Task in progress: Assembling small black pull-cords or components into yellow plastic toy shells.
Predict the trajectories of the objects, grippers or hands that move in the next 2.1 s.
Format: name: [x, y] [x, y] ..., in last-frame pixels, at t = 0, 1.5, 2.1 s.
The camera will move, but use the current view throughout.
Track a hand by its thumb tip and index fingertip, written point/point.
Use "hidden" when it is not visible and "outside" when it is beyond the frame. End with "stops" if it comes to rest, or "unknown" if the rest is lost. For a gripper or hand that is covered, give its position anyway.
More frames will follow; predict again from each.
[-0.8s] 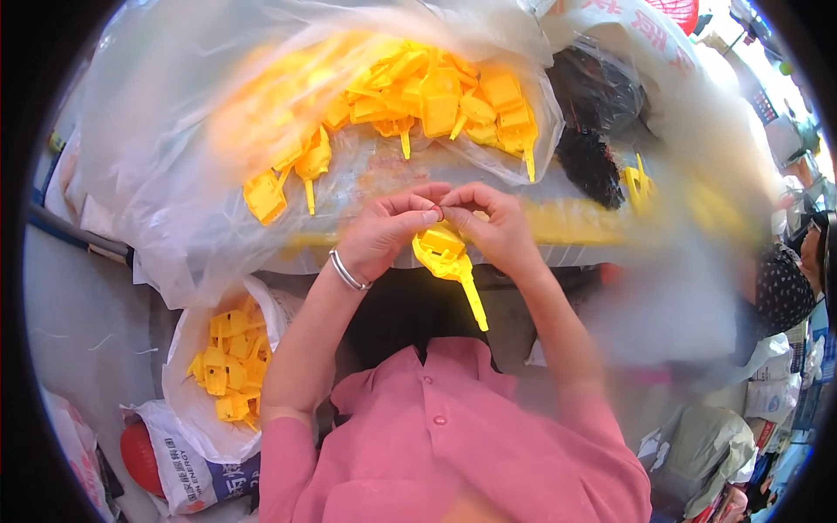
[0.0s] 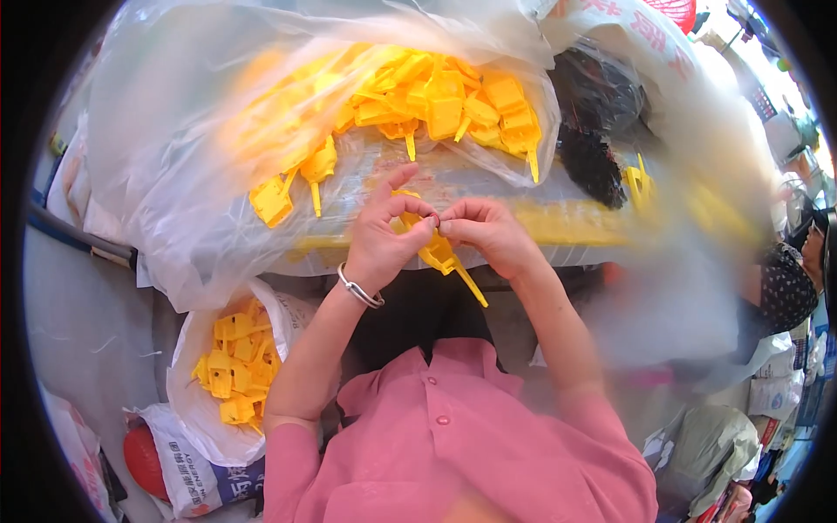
yellow plastic toy shell with barrel: [435, 248] [432, 223] [470, 256]
small black pull-cord: [437, 225] [439, 221] [463, 213]
left hand: [431, 222]/[432, 214] [431, 221]/[434, 210] [447, 224]/[451, 219]
right hand: [444, 227]/[441, 224] [448, 228]/[449, 226] [480, 221]/[474, 195]

